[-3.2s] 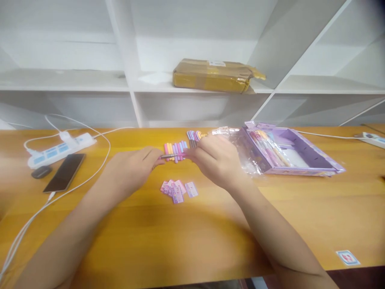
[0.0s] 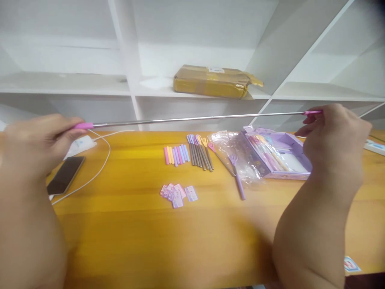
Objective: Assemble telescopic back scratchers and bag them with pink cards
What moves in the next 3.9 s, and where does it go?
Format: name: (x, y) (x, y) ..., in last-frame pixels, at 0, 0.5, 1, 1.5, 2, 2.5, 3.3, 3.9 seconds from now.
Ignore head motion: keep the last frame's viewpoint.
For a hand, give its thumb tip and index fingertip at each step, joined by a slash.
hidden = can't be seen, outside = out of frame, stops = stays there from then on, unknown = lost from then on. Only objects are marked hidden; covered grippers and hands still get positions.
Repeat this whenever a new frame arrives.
pink telescopic back scratcher: (199, 119) (174, 151) (162, 173) (175, 202) (172, 205) (171, 203) (184, 226) (197, 200)
left hand: (83, 128)/(86, 122) (164, 158)/(160, 159) (155, 183)/(154, 185) (163, 206)/(165, 204) (162, 207)/(163, 206) (159, 204)/(157, 206) (179, 228)/(171, 233) (100, 206)/(101, 201)
right hand: (318, 128)/(300, 115) (199, 155)/(187, 154) (223, 162)/(221, 167) (189, 205)/(185, 198) (185, 203)/(186, 204) (186, 202)/(188, 201) (204, 229)/(199, 228) (309, 190)/(306, 191)

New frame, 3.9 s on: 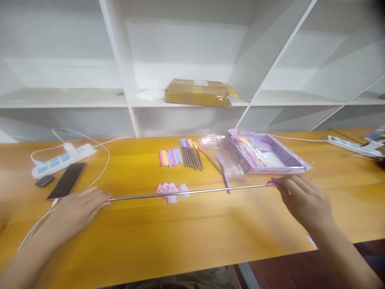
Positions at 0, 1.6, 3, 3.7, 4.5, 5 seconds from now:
pink telescopic back scratcher: (188, 193) (187, 187) (162, 185) (162, 193) (182, 186) (174, 201)
clear plastic bag: hidden hidden (250, 148) (150, 185) (153, 177) (140, 188)
left hand: (106, 201)/(106, 198) (142, 204)/(148, 198) (154, 194)/(157, 191) (160, 212)/(171, 200) (166, 207)/(169, 215) (150, 191)/(146, 199)
right hand: (277, 180)/(276, 182) (246, 175)/(243, 173) (254, 156)/(253, 158) (169, 199)/(169, 173) (183, 184)/(181, 189) (176, 201)/(171, 207)

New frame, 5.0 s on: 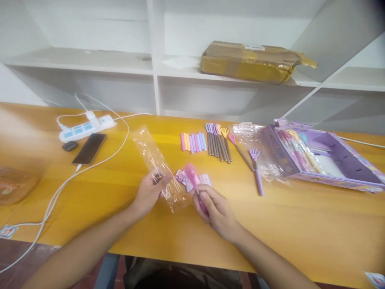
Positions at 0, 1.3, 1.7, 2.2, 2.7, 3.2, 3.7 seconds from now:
pink telescopic back scratcher: (197, 191) (185, 196) (174, 176) (172, 177) (170, 171) (173, 176) (173, 177)
clear plastic bag: (159, 169) (159, 163) (146, 153) (163, 168) (161, 167) (169, 173) (170, 173)
left hand: (170, 174)/(164, 182) (180, 187)/(178, 183) (163, 166)/(161, 164) (181, 184)/(180, 180) (171, 172)/(169, 171) (176, 180)/(176, 179) (184, 188)/(183, 186)
right hand: (202, 193)/(192, 197) (189, 199)/(194, 171) (195, 191)/(192, 173) unknown

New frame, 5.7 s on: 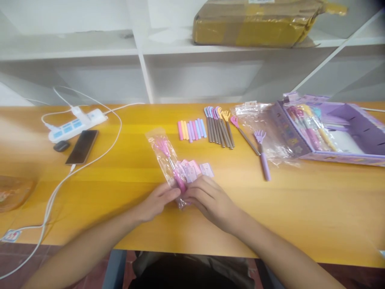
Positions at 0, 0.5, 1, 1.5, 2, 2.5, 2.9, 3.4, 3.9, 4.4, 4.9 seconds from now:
pink telescopic back scratcher: (173, 167) (173, 167) (168, 168) (172, 176) (175, 177) (162, 183) (165, 188) (177, 227) (178, 243) (179, 245) (182, 251)
clear plastic bag: (169, 165) (169, 163) (164, 162) (169, 172) (171, 170) (159, 176) (162, 182) (176, 217) (177, 230) (178, 231) (183, 234)
left hand: (183, 192)/(186, 195) (189, 206)/(190, 195) (189, 199)/(188, 195) (188, 205)/(188, 200) (182, 200)/(185, 197) (149, 151)/(151, 151) (150, 152)/(149, 149) (173, 172)/(172, 171) (175, 176)/(179, 172) (177, 180)/(176, 184) (177, 186)/(189, 181)
right hand: (188, 199)/(184, 199) (187, 200)/(190, 195) (184, 197)/(195, 200) (189, 194)/(194, 210) (187, 200)/(191, 215) (180, 210)/(179, 213) (184, 198)/(190, 203) (192, 182)/(191, 167) (198, 175)/(199, 177) (200, 176)/(199, 172) (201, 174)/(204, 171)

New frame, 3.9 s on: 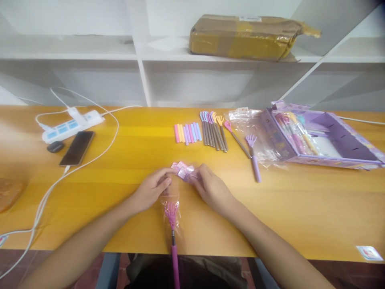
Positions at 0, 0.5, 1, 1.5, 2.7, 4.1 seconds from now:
pink telescopic back scratcher: (174, 243) (175, 245) (178, 250) (176, 254) stops
clear plastic bag: (173, 230) (174, 232) (179, 234) (177, 240) stops
small pink-purple card: (191, 176) (192, 180) (193, 177) (193, 178) (184, 189) (179, 201)
left hand: (172, 178)/(176, 174) (173, 182)/(172, 185) (174, 186)/(185, 182) (182, 221)/(190, 193) (180, 189)/(178, 191) (174, 176)/(175, 180)
right hand: (194, 177)/(195, 178) (196, 177)/(195, 173) (197, 175)/(200, 173) (197, 176)/(197, 174) (192, 188)/(184, 177) (183, 197)/(175, 193)

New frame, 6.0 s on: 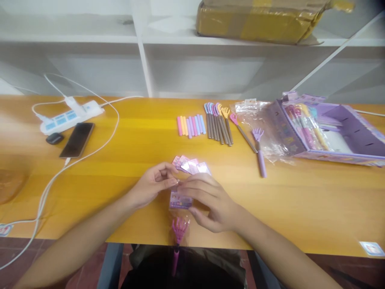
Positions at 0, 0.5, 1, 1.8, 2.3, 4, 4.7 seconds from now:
pink telescopic back scratcher: (177, 248) (177, 247) (182, 238) (184, 238) (185, 247) outside hidden
clear plastic bag: (179, 233) (179, 232) (183, 226) (185, 227) (184, 235) outside hidden
small pink-purple card: (180, 200) (181, 200) (186, 183) (186, 183) (183, 196) outside hidden
left hand: (179, 181)/(175, 174) (177, 180)/(174, 174) (186, 199)/(190, 188) (187, 197)/(190, 189) (187, 204)/(180, 202) (187, 205)/(187, 204) (188, 207)/(188, 207)
right hand: (191, 208)/(177, 195) (196, 196)/(190, 179) (191, 180)/(188, 172) (187, 187)/(195, 191) (184, 204)/(196, 193) outside unknown

